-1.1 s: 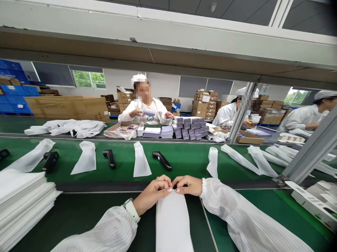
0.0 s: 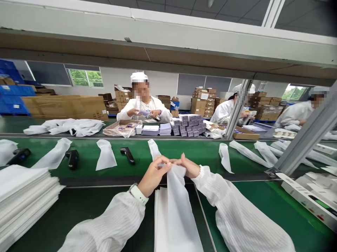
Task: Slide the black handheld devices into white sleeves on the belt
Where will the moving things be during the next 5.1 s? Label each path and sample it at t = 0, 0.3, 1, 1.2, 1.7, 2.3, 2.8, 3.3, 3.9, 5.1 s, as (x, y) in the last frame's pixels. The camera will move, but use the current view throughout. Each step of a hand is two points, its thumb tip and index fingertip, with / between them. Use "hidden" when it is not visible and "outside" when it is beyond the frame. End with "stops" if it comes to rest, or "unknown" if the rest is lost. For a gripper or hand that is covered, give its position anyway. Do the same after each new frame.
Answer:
black handheld device: (127, 155) (127, 155) (127, 155) (127, 155) (154, 151) (176, 155) (180, 159) hidden hidden hidden
white foam sleeve: (180, 206) (189, 166) (238, 156) stops
white foam sleeve: hidden (173, 221) (174, 214) (172, 207) (170, 205) (175, 216) (186, 199) (196, 155) (235, 153) (235, 153)
white foam sleeve: hidden hidden hidden hidden hidden hidden hidden (170, 200) (171, 210) (152, 202)
left hand: (175, 163)/(174, 168) (172, 173)/(171, 165) (170, 182)/(167, 170) (176, 183)/(171, 187) (173, 184)/(168, 188) (174, 178)/(173, 181) (175, 165)/(175, 167) (167, 174)/(164, 166) (165, 184)/(165, 188) (155, 189)/(154, 188)
right hand: (185, 159)/(176, 171) (193, 140)/(188, 149) (171, 185)/(172, 182) (174, 187)/(175, 185) (155, 158)/(157, 149) (177, 160)/(184, 140) (179, 161)/(176, 157) (187, 144)/(185, 145) (167, 188)/(168, 185) (157, 189)/(158, 189)

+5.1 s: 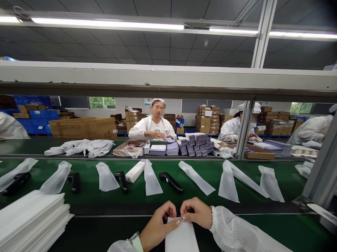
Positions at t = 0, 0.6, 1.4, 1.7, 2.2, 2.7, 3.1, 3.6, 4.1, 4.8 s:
black handheld device: (171, 182) (182, 175) (202, 186) hidden hidden hidden hidden hidden hidden hidden
black handheld device: (122, 181) (122, 181) (122, 181) (122, 181) (122, 181) (122, 181) (182, 173) (201, 170) hidden hidden
white foam sleeve: (181, 236) (197, 248) (211, 236) (218, 223) (306, 174) stops
white foam sleeve: hidden hidden hidden (199, 250) (203, 244) (207, 251) (201, 236) (200, 228) (207, 216) (265, 177)
left hand: (180, 219)/(177, 218) (189, 212)/(178, 221) (195, 208)/(191, 216) (196, 184)/(197, 188) (189, 215)/(187, 222) (202, 221)/(198, 227) (196, 214)/(190, 218) (189, 197)/(190, 209) (191, 178)/(193, 186) (188, 220)/(186, 223)
right hand: (181, 219)/(181, 219) (183, 182)/(184, 176) (194, 183)/(191, 175) (204, 194)/(200, 203) (201, 185)/(197, 178) (200, 223)/(200, 222) (180, 180)/(179, 172) (197, 159)/(199, 152) (201, 205)/(192, 204) (197, 236)/(192, 221)

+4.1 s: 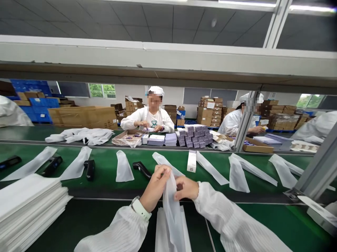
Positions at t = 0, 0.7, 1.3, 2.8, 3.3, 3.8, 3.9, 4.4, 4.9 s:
black handheld device: (142, 169) (142, 169) (142, 169) (194, 158) (203, 167) hidden hidden hidden hidden
white foam sleeve: (172, 206) (238, 171) stops
white foam sleeve: hidden (169, 237) (172, 235) (187, 218) (166, 245) (167, 225) (168, 224) (233, 172) (233, 172)
left hand: (171, 168)/(173, 176) (166, 207)/(164, 209) (174, 205)/(175, 196) (173, 191)/(172, 196) (182, 210)/(179, 214) (180, 176)/(181, 181) (178, 173)/(180, 176) (169, 203)/(167, 208) (177, 205)/(176, 204)
right hand: (176, 195)/(170, 193) (173, 221)/(171, 207) (176, 205)/(176, 202) (194, 155)/(198, 143) (209, 160)/(216, 148) (183, 204)/(178, 194) (181, 192)/(177, 196) (195, 167)/(194, 160) (176, 205)/(177, 205)

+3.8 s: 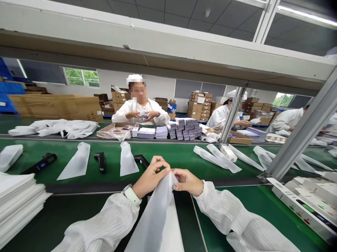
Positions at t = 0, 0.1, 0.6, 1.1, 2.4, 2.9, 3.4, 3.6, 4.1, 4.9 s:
black handheld device: (100, 162) (100, 162) (100, 162) (100, 162) (100, 162) (100, 162) (100, 162) (100, 162) (165, 154) hidden
white foam sleeve: (157, 212) (157, 211) (218, 160) stops
white foam sleeve: hidden hidden (162, 211) (162, 211) (174, 197) (242, 159) stops
white foam sleeve: hidden hidden hidden hidden hidden (161, 213) (157, 212) (156, 209) (160, 202) (156, 197)
left hand: (170, 166)/(170, 171) (168, 164)/(170, 167) (158, 193)/(157, 197) (166, 193)/(165, 193) (171, 168)/(171, 164) (159, 195)/(158, 200) (168, 197)/(164, 201) (165, 194)/(161, 199) (162, 186)/(156, 192) (171, 164)/(170, 170)
right hand: (172, 192)/(168, 184) (171, 182)/(167, 185) (184, 158)/(184, 152) (166, 194)/(166, 194) (181, 163)/(177, 164) (173, 183)/(171, 179) (168, 198)/(168, 200) (170, 187)/(170, 192) (168, 157)/(168, 148) (175, 193)/(166, 186)

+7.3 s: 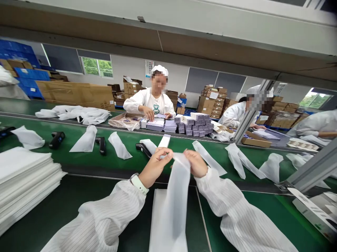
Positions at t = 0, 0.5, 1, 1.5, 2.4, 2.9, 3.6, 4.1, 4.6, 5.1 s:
black handheld device: (144, 149) (144, 149) (144, 149) (144, 149) (181, 148) hidden hidden hidden hidden hidden
black handheld device: (101, 145) (101, 145) (101, 145) (101, 145) (101, 145) (101, 145) (101, 145) (101, 145) (101, 145) (174, 150)
white foam sleeve: (175, 200) (183, 185) (250, 165) stops
white foam sleeve: hidden (166, 220) (167, 212) (168, 201) (179, 203) (193, 181) (273, 168) stops
white foam sleeve: hidden hidden hidden hidden hidden (166, 205) (166, 204) (161, 205) (164, 202) (162, 196)
left hand: (173, 154)/(174, 157) (169, 160)/(169, 153) (163, 186)/(162, 191) (172, 189)/(165, 191) (170, 174)/(167, 179) (175, 165)/(174, 157) (162, 185)/(162, 188) (170, 181)/(170, 183) (169, 189)/(166, 195) (170, 177)/(168, 182)
right hand: (184, 154)/(180, 159) (175, 158)/(172, 154) (178, 169)/(176, 166) (171, 186)/(173, 184) (179, 141)/(182, 136) (191, 149)/(186, 156) (165, 191)/(167, 190) (170, 191)/(170, 191) (172, 182)/(177, 191) (180, 156)/(178, 148)

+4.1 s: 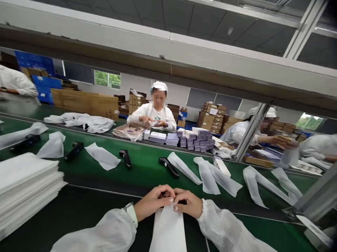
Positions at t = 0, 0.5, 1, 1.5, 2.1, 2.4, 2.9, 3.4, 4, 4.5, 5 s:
black handheld device: (169, 167) (169, 167) (181, 166) (194, 165) (199, 169) hidden hidden hidden hidden hidden hidden
black handheld device: (125, 158) (125, 158) (125, 158) (125, 158) (125, 158) (125, 158) (125, 158) (125, 158) (191, 158) hidden hidden
white foam sleeve: (168, 228) (172, 223) (170, 217) (182, 216) (184, 216) (183, 210) (230, 178) stops
white foam sleeve: hidden hidden hidden hidden hidden hidden (171, 227) (172, 233) (175, 225) (170, 215) (215, 176)
left hand: (177, 200)/(176, 202) (176, 209)/(172, 216) (177, 195)/(174, 201) (182, 194)/(177, 199) (183, 181)/(180, 187) (177, 172)/(179, 175) (169, 220)/(167, 211) (175, 211)/(174, 201) (177, 203)/(175, 206) (180, 173)/(179, 175) (170, 222)/(167, 212)
right hand: (176, 211)/(175, 212) (178, 201)/(183, 212) (184, 172)/(182, 163) (191, 161)/(197, 149) (192, 168)/(185, 160) (184, 191)/(178, 193) (197, 173)/(197, 167) (174, 209)/(173, 208) (187, 164)/(189, 154) (182, 192)/(176, 182) (225, 157)/(223, 158)

